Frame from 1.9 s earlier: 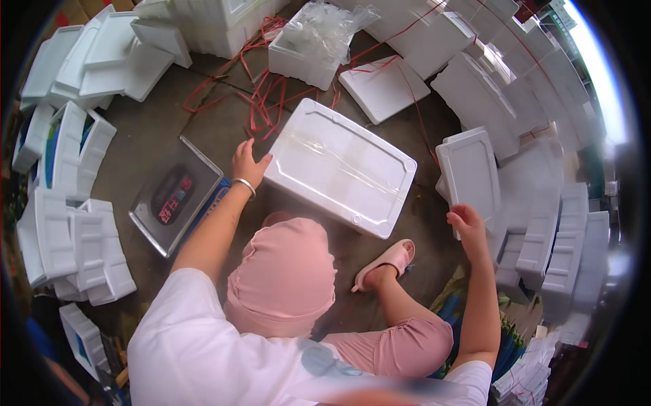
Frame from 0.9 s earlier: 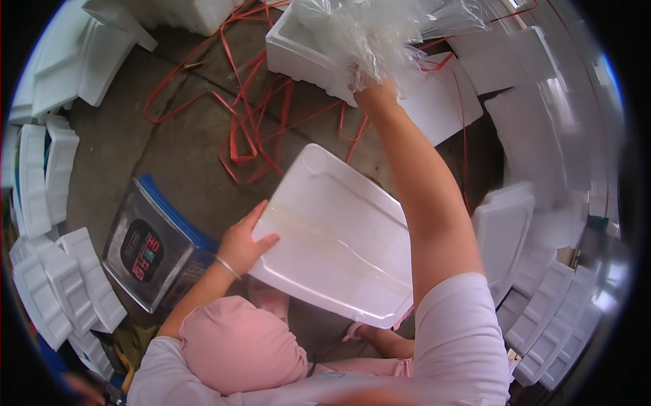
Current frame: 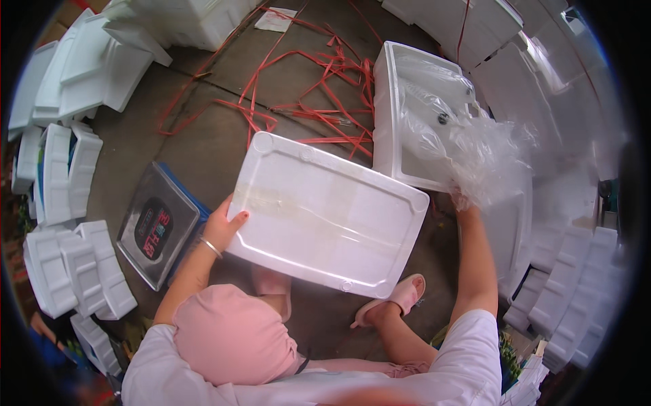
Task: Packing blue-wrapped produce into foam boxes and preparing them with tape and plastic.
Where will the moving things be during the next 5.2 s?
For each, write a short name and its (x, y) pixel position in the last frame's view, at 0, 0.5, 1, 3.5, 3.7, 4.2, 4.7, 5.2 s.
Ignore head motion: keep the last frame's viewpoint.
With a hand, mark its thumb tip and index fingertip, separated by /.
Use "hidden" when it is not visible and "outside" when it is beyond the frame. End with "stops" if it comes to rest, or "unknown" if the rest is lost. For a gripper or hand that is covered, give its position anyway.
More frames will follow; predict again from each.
taped white foam box with lid: (325, 213) (327, 221) (311, 240) (307, 251) stops
blue digital scale with steel tray: (161, 225) (161, 225) (161, 225) (181, 211) (186, 222) (197, 276) (173, 301) (173, 301)
left hand: (246, 213)/(238, 193) (241, 214)/(235, 193) (251, 202)/(240, 185) (180, 264)/(178, 259) (190, 275)/(188, 271) (212, 332)/(211, 330) (181, 292)/(180, 285) (210, 233)/(214, 224)
right hand: (452, 190)/(453, 176) (451, 196)/(453, 182) (431, 281)/(431, 263) unknown

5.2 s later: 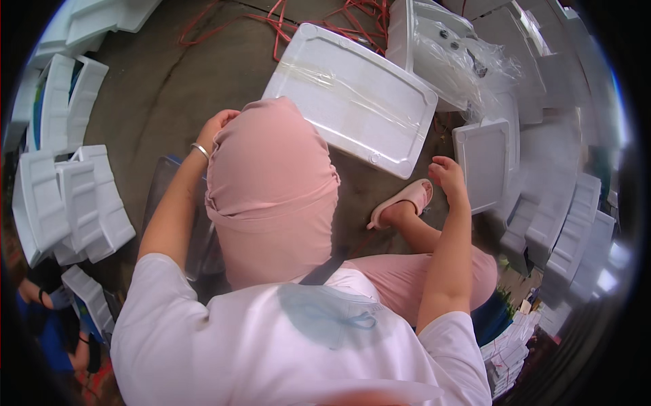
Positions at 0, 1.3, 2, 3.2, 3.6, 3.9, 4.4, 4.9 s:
taped white foam box with lid: (351, 99) (199, 89) (195, 97) (180, 86) stops
bunch of red plastic twine: (331, 22) (331, 22) (331, 22) (390, 43) (535, 55) hidden hidden hidden
long clear wrapper with red strip: hidden (311, 17) (311, 17) (283, 62) hidden (181, 272) hidden hidden
left hand: (238, 119)/(241, 114) (121, 114)/(121, 112) (161, 111)/(149, 91) (293, 101)/(299, 32) (453, 261)/(420, 284) unknown
right hand: (431, 163)/(433, 159) (255, 98)/(260, 95) (321, 91)/(328, 52) (346, 59)/(346, 55) unknown

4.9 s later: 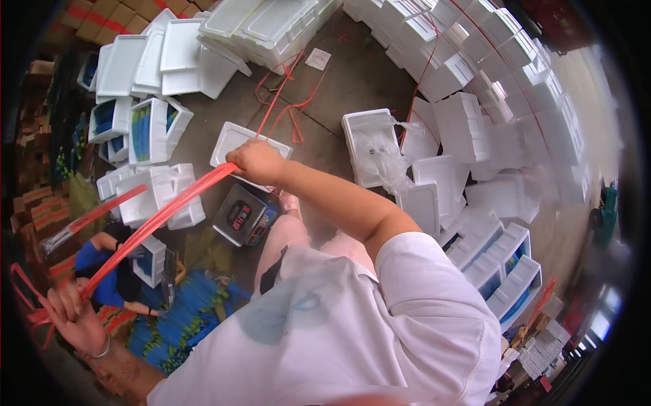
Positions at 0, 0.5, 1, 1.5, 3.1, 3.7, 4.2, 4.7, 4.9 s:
bunch of red plastic twine: (163, 218) (281, 165) (410, 105) (555, 230) (518, 342) (545, 204) (148, 250) (256, 31) outside
long clear wrapper with red strip: (94, 215) (215, 139) (310, 103) (310, 103) (310, 103) hidden hidden hidden hidden
left hand: (46, 296)/(65, 319) (170, 154)/(182, 176) (383, 145)/(390, 137) (497, 252)/(480, 249) (484, 295)/(481, 292) (413, 234)/(417, 191) unknown
right hand: (230, 173)/(236, 167) (370, 154)/(368, 157) (411, 138)/(403, 157) (564, 287)/(539, 303) outside (575, 164)/(574, 151) (206, 182)/(223, 197) (434, 8)/(436, 10) outside

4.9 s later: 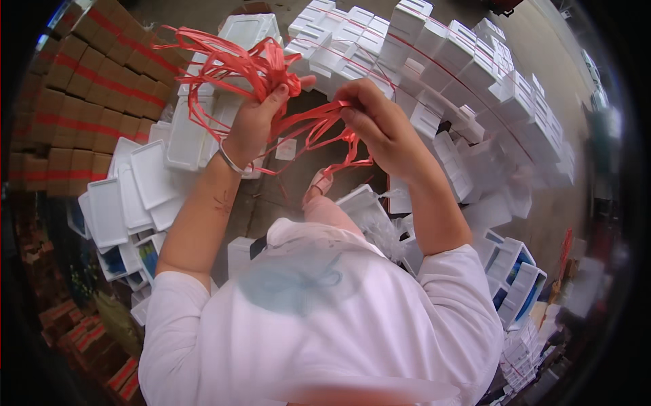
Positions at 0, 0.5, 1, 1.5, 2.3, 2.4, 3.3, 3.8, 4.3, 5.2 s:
bunch of red plastic twine: (280, 91) (383, 34) outside outside hidden hidden hidden hidden hidden hidden
left hand: (275, 85)/(288, 81) (357, 43)/(365, 34) outside (360, 19)/(360, 22) (366, 139)/(376, 141) (370, 149)/(378, 150) (371, 241)/(375, 234) (367, 231)/(369, 222) (336, 238)/(334, 231) (333, 321)/(330, 315)
right hand: (360, 107)/(354, 94) (443, 123)/(447, 119) (370, 192)/(372, 202) (357, 276)/(357, 277) (309, 262)/(309, 262) (305, 271)/(301, 270) (310, 340)/(308, 336) (312, 334)/(309, 332) (330, 315)/(329, 312) (380, 352)/(379, 351)

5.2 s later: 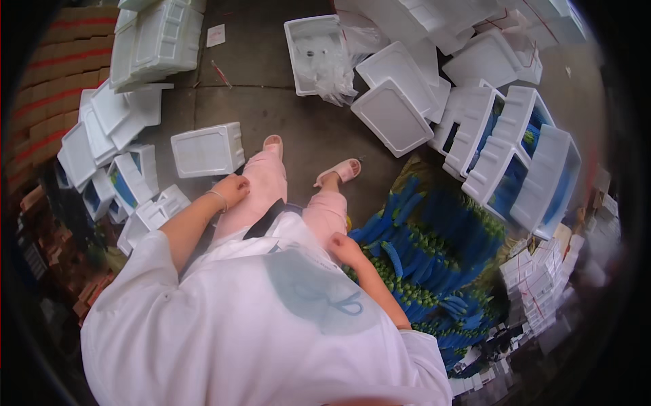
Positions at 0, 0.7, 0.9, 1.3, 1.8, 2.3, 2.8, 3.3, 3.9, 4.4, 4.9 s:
taped white foam box with lid: (207, 150) (207, 150) (217, 162) (219, 162) (210, 156) (209, 140) (212, 144) (225, 139) (250, 65) (245, 54) (245, 54)
small green vegetable scrap: hidden (254, 151) (254, 151) (270, 150) (291, 150) (227, 67) hidden hidden hidden hidden hidden
left hand: (246, 191)/(245, 184) (222, 178)/(219, 185) (220, 176)/(222, 181) (218, 178)/(220, 178) (217, 177)/(219, 176) (224, 161)/(225, 161) (182, 177)/(182, 176) (193, 164)/(190, 164) (209, 93)/(208, 92) unknown
right hand: (329, 243)/(331, 243) (286, 165)/(288, 162) (266, 150)/(266, 147) (263, 155)/(261, 155) (295, 155)/(295, 151) (275, 86)/(279, 77) (250, 148)/(252, 148) (246, 149)/(258, 132) (277, 84)/(287, 78) (364, 162)/(364, 160) (328, 187)/(330, 189)

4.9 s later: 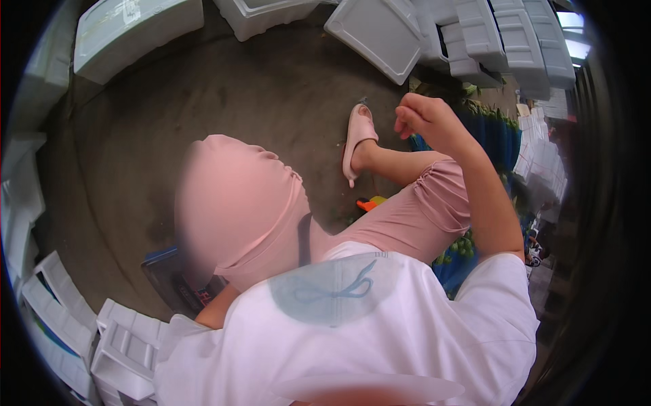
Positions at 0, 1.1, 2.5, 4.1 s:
white foam lid: (374, 36) (374, 36) (370, 42) outside
left hand: (253, 213)/(257, 209) (328, 121)/(333, 119) (323, 36)/(303, 29) outside
right hand: (401, 120)/(402, 124) (334, 167)/(327, 161) (409, 79)/(412, 80) (546, 38)/(557, 39)

